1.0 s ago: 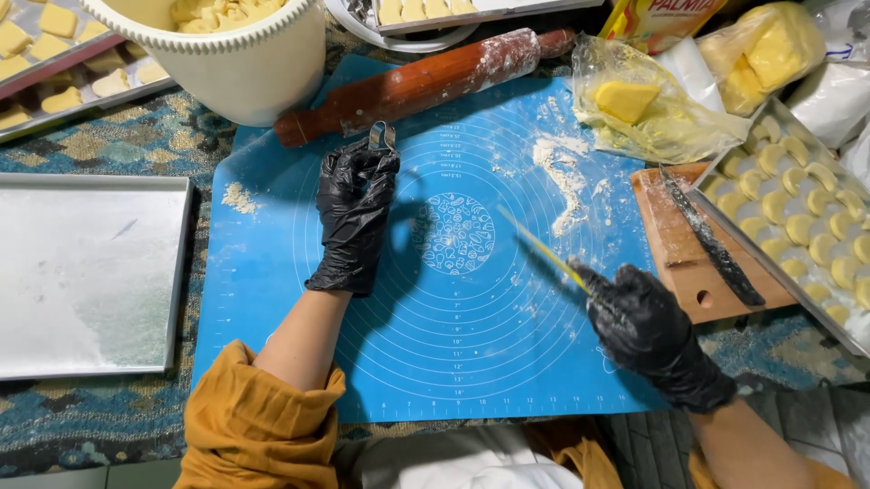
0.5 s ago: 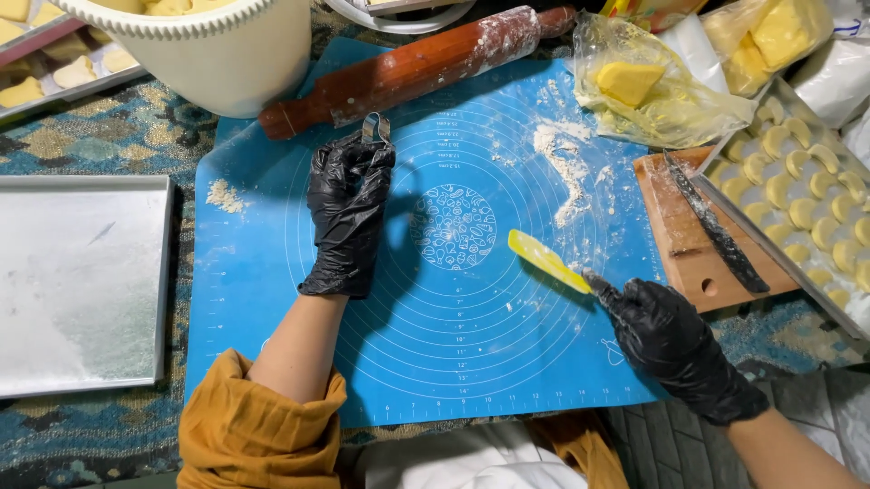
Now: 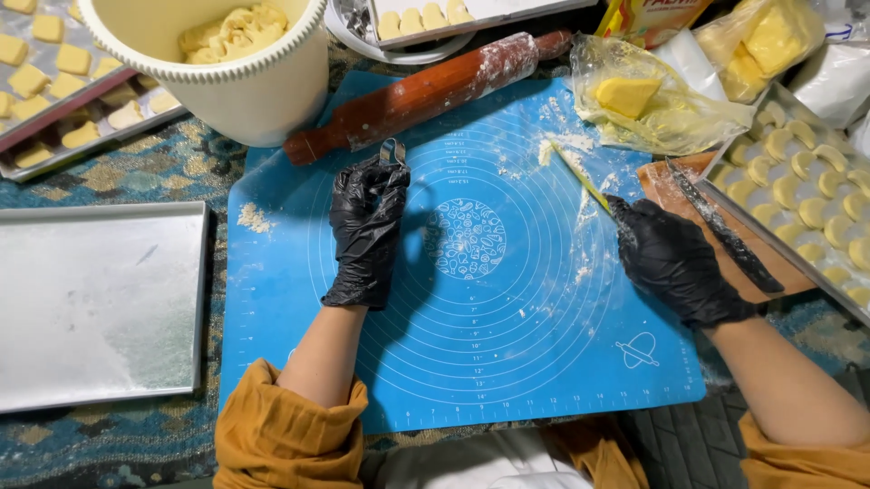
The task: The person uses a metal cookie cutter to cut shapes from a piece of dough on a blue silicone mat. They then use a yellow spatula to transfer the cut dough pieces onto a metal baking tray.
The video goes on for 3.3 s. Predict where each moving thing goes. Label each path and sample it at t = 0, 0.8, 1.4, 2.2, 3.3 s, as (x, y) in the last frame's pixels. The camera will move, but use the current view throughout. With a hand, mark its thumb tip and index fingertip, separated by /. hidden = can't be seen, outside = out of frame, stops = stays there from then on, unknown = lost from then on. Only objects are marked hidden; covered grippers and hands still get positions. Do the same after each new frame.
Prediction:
yellow spatula: (578, 175) (566, 142) (575, 165) (566, 151) (566, 158)
metal cookie cutter: (391, 152) (413, 150) (436, 176) (416, 190) (426, 186)
left hand: (401, 176)/(395, 166) (419, 173)/(408, 164) (433, 201)/(416, 160) (425, 198)/(414, 186) (350, 31)/(344, 28)
right hand: (628, 232)/(614, 202) (596, 210)/(599, 153) (603, 197)/(609, 167) (606, 195)/(603, 178) (602, 197)/(599, 177)

